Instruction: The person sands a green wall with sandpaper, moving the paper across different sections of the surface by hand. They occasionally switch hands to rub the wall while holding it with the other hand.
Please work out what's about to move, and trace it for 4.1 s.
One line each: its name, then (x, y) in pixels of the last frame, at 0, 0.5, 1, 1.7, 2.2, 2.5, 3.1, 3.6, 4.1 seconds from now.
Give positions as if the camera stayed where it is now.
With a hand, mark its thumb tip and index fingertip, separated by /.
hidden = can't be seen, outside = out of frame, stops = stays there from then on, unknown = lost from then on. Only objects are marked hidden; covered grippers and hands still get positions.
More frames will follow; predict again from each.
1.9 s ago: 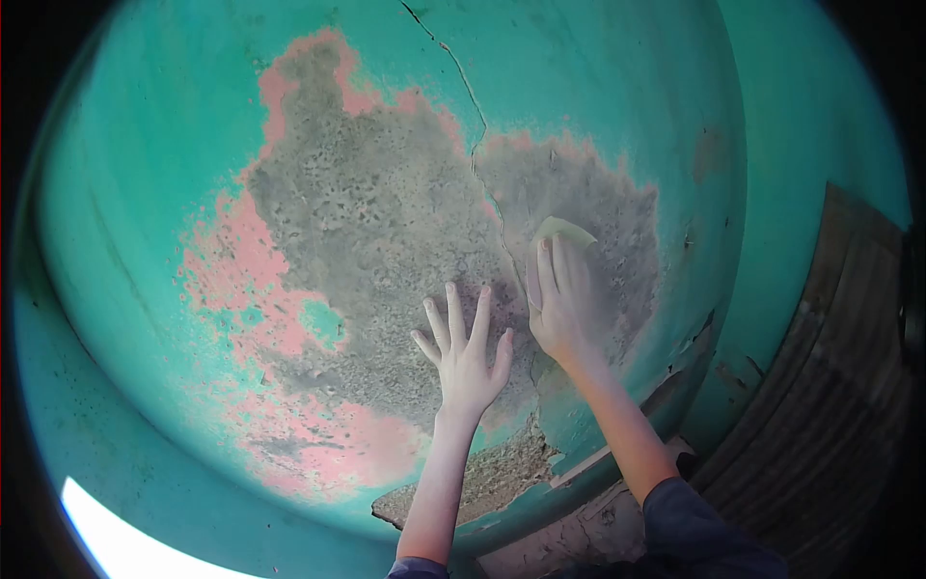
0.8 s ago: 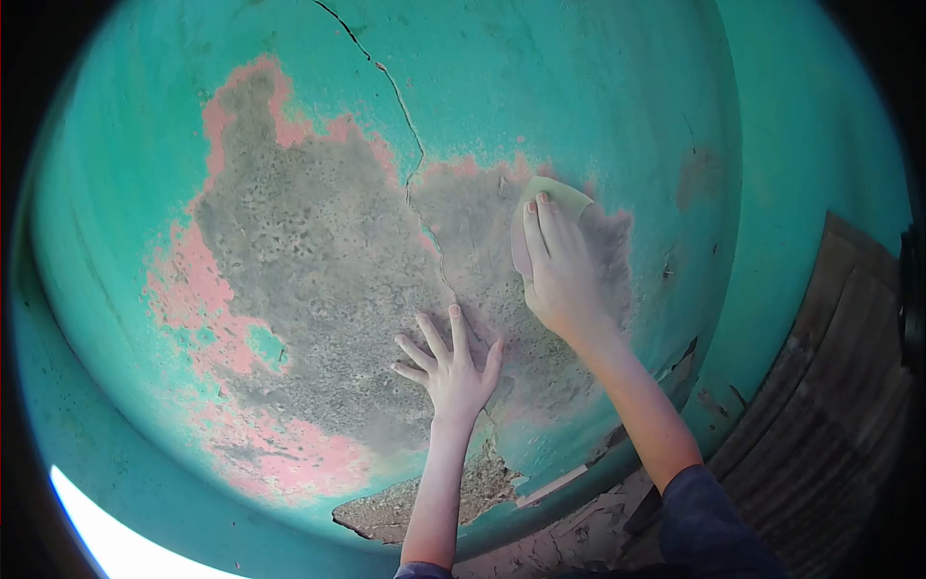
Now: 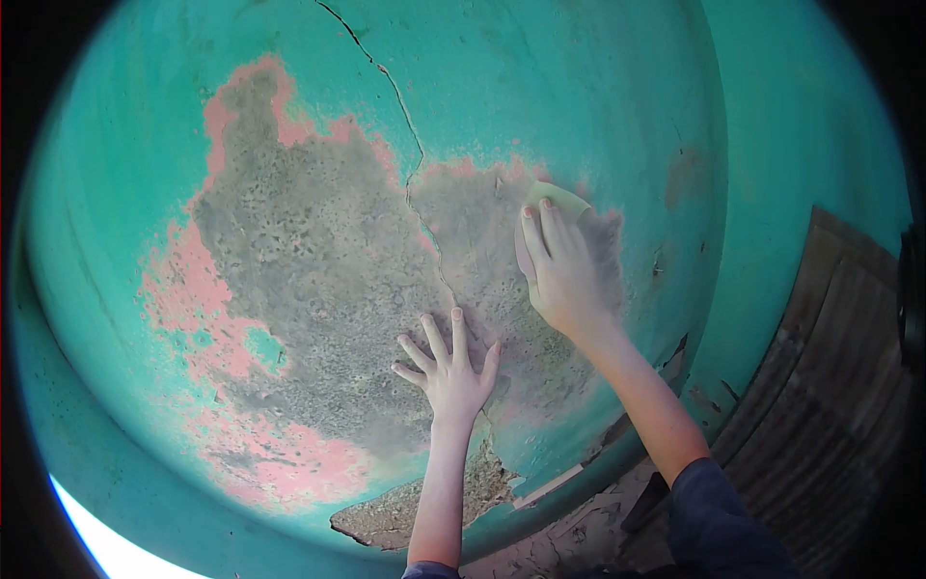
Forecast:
folded sheet of sandpaper: (544, 168) (539, 172) (541, 187) (544, 206) (537, 171) (536, 171) (536, 198) (535, 164) (528, 207)

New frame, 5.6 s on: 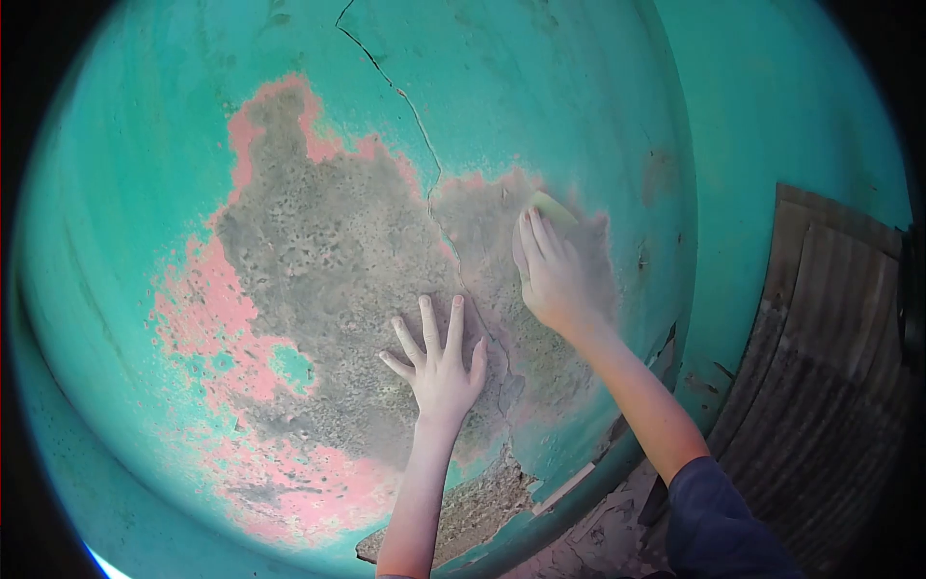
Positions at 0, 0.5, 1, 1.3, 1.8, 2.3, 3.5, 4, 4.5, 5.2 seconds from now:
folded sheet of sandpaper: (544, 230) (566, 234) (562, 186) (565, 208) (564, 204) (564, 199) (558, 212) (554, 216) (557, 209) (560, 199)
left hand: (483, 345)/(458, 301) (520, 331)/(495, 288) unknown
right hand: (529, 268)/(530, 220) (561, 270)/(549, 223) (558, 227)/(543, 184) (564, 242)/(548, 201) unknown

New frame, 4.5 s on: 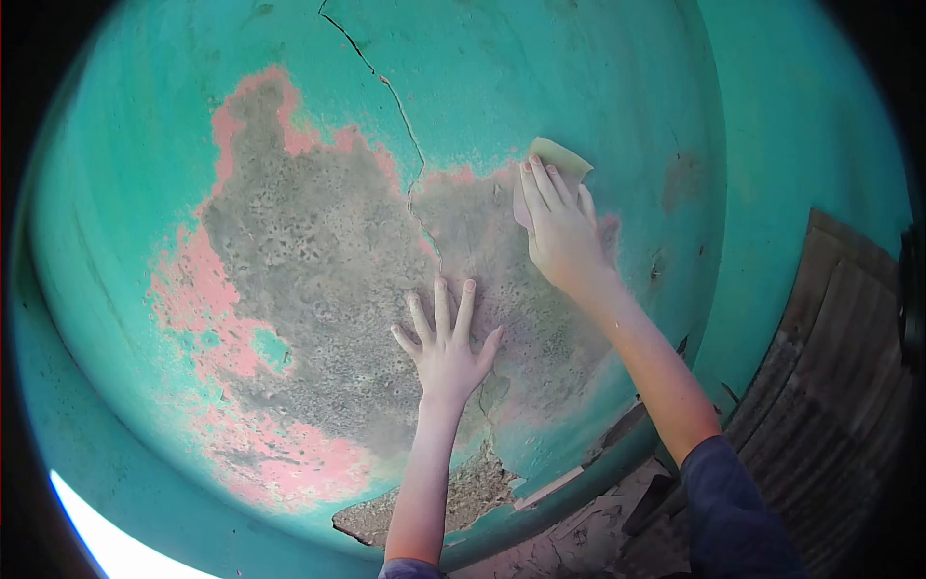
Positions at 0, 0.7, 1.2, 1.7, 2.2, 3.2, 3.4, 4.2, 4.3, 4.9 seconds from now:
folded sheet of sandpaper: (554, 211) (559, 201) (540, 213) (485, 258) (453, 236) (410, 399) (384, 372) (331, 411) (323, 408) (404, 447)

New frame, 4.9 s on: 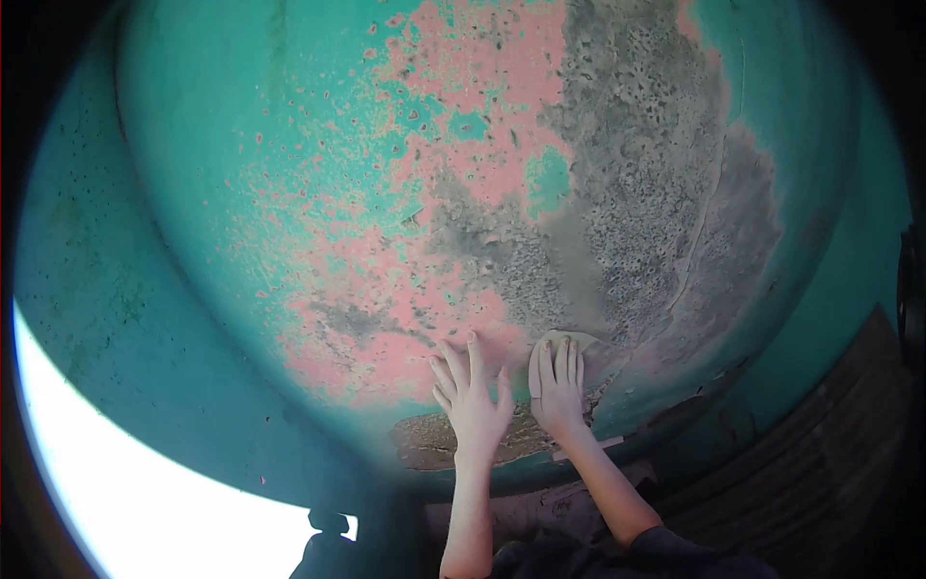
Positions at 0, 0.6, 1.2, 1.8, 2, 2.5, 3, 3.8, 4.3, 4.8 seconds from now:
folded sheet of sandpaper: (560, 358) (624, 315) (625, 330) (695, 300) (676, 328) (730, 286) (687, 333) (622, 348) (576, 325) (540, 327)
left hand: (504, 374)/(471, 337) (511, 373)/(474, 334) (552, 370)/(505, 335) (637, 353)/(596, 316) (654, 351)/(617, 312) (658, 354)/(630, 317) (646, 361)/(626, 322) unknown
right hand: (538, 380)/(544, 344) (589, 345)/(616, 303) (591, 357)/(620, 316) (666, 313)/(692, 289) (654, 343)/(674, 316) (706, 299)/(727, 276) (665, 344)/(686, 316) (592, 365)/(612, 332) (545, 356)/(557, 313) (511, 355)/(518, 312)

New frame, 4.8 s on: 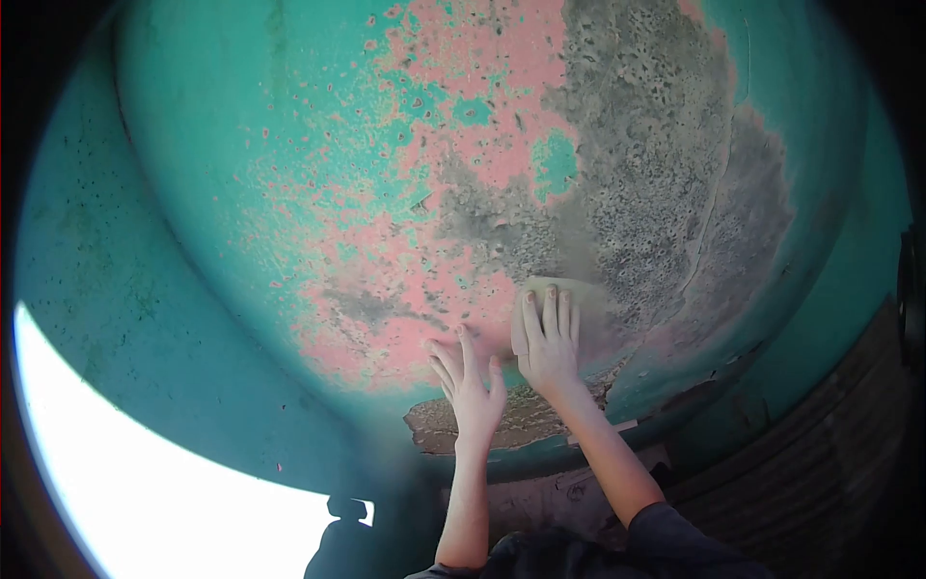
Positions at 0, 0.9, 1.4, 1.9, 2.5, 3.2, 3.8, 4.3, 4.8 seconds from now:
folded sheet of sandpaper: (551, 310) (508, 342) (496, 342) (501, 353) (436, 371) (453, 372) (400, 382) (467, 384) (534, 371)
left hand: (495, 362)/(460, 329) (504, 393)/(482, 350) (543, 358)/(485, 327) (537, 346)/(498, 341) (462, 359)/(427, 362) (482, 366)/(446, 363) (424, 376)/(393, 373) (491, 380)/(457, 373) (562, 364)/(527, 356)
right hand: (523, 338)/(529, 295) (522, 371)/(496, 347) (552, 347)/(520, 332) (563, 298)/(535, 281) (562, 303)/(536, 290) (520, 319)/(488, 305) (508, 314)/(479, 301) (545, 306)/(516, 292) (586, 300)/(561, 285)

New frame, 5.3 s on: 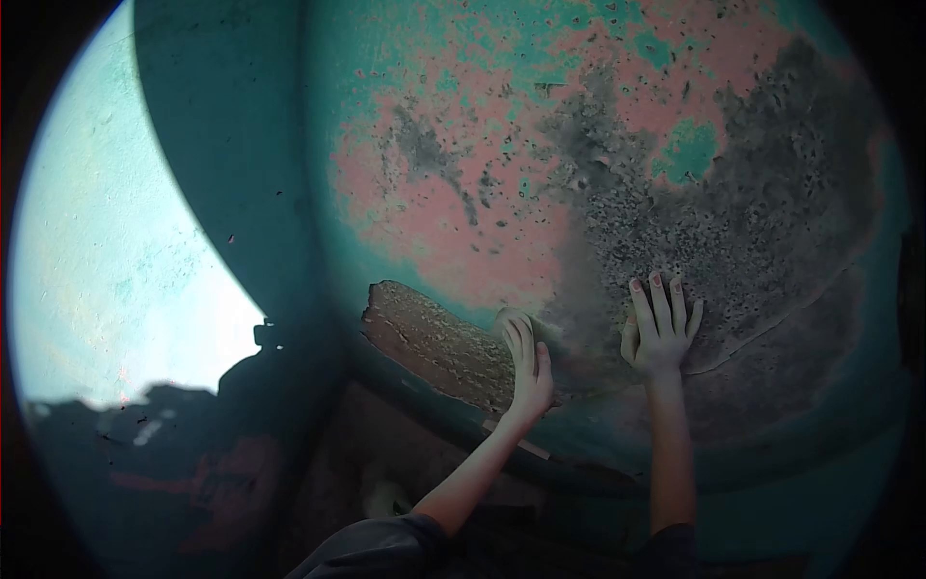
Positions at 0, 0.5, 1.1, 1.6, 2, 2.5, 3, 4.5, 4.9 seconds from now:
folded sheet of sandpaper: (517, 331) (485, 301) (505, 316) (481, 309) (505, 322) (487, 306) (483, 307) (472, 254) (523, 261)
left hand: (544, 345)/(517, 318) (517, 315)/(487, 289) (537, 335)/(509, 304) (524, 322)/(492, 299) (539, 331)/(505, 310) (530, 319)/(497, 299) (528, 318)/(493, 299) (508, 277)/(479, 241) (546, 330)/(545, 262)
right hand: (638, 313)/(636, 283) (636, 314)/(634, 284) (637, 316)/(635, 285) (636, 314)/(634, 284) (652, 329)/(650, 302) (656, 332)/(654, 304) unknown

